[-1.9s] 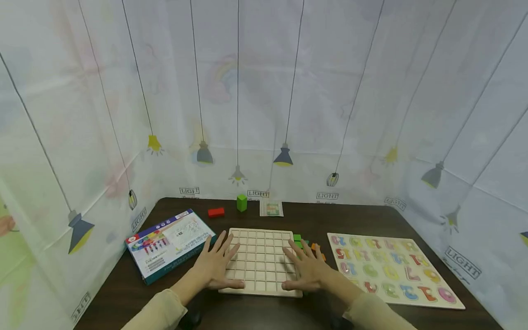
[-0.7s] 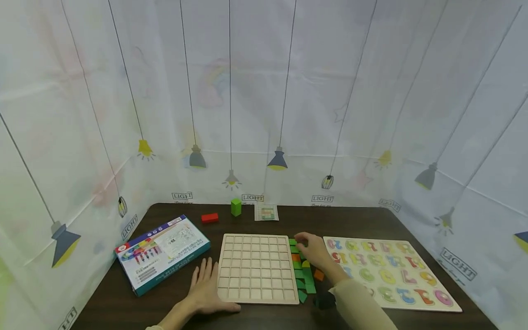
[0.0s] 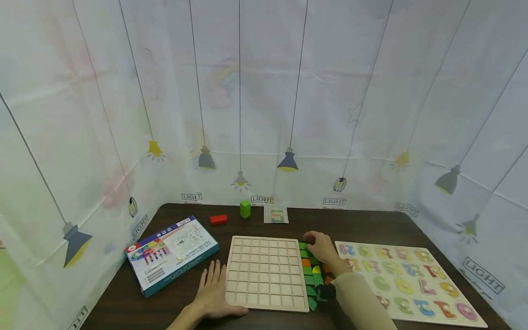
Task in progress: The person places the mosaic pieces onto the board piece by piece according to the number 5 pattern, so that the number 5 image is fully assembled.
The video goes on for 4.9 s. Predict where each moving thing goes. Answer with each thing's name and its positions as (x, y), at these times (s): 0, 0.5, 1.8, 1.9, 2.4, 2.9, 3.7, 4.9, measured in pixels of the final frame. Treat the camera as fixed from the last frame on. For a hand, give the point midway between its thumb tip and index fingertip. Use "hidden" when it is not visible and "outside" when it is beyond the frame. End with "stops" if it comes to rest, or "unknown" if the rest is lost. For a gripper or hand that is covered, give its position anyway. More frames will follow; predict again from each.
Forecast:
light green square tile: (303, 246) (303, 246) (294, 242) (292, 242) (284, 243) stops
right hand: (312, 239) (310, 239) (302, 238) (300, 238) (291, 239) (290, 240) (304, 235) (320, 254)

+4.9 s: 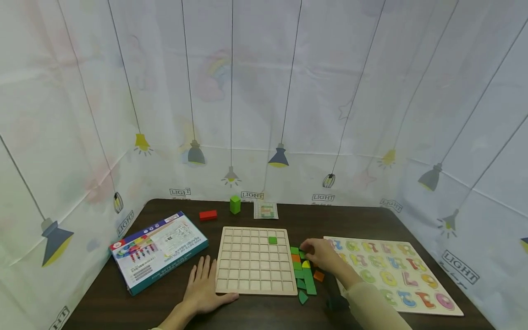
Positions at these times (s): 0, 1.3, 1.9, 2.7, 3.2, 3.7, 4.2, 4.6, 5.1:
light green square tile: (295, 250) (286, 242) (270, 239) (263, 240) stops
right hand: (310, 249) (295, 237) (279, 234) (272, 237) (280, 233) (298, 239) (302, 246) stops

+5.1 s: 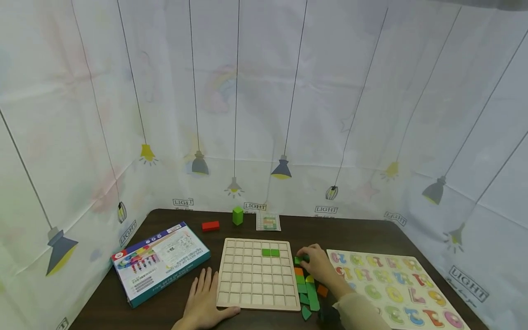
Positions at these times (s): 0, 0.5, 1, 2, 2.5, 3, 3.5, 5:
light green square tile: (299, 260) (297, 254) (282, 251) (257, 251) stops
right hand: (306, 256) (305, 250) (291, 245) (266, 246) (266, 247) (267, 244) (286, 245) (307, 271)

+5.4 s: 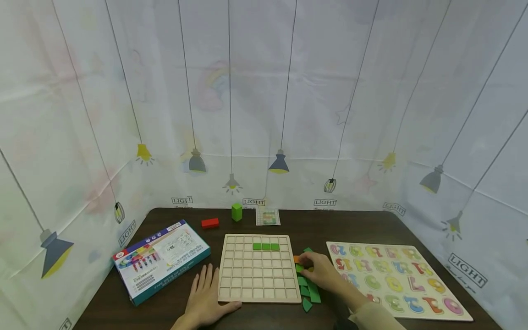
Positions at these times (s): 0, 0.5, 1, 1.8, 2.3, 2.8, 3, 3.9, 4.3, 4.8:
dark green quarter-circle tile: (308, 250) hidden hidden (307, 250) (305, 251) (305, 253) (305, 255) (286, 245) (265, 245) (251, 245)
right hand: (307, 263) (307, 259) (311, 254) (315, 246) (313, 248) (312, 247) (311, 249) (294, 240) (274, 240) (259, 240)

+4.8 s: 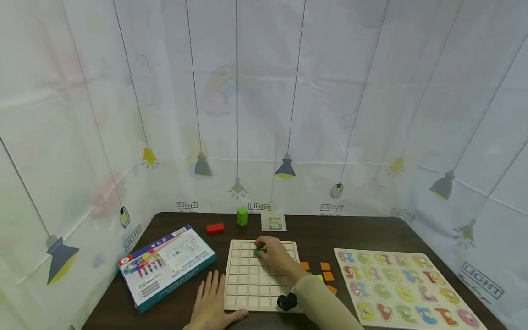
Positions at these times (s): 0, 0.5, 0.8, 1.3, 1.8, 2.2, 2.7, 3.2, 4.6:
orange square tile: (304, 266) (304, 266) (304, 266) (304, 266) (304, 266) (304, 266) (304, 265) (304, 263) (265, 260)
right hand: (265, 246) (262, 247) (262, 247) (267, 245) (291, 246) (310, 251) (313, 259) (312, 259) (275, 255)

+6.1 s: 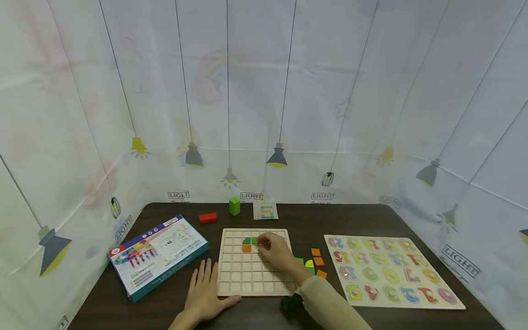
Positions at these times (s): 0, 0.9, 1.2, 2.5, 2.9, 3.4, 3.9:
orange square tile: (315, 252) (315, 252) (315, 252) (314, 249) (311, 248) (284, 245) (263, 248)
right hand: (267, 241) (314, 242) (323, 245) (323, 245) (319, 242) (294, 239) (273, 242)

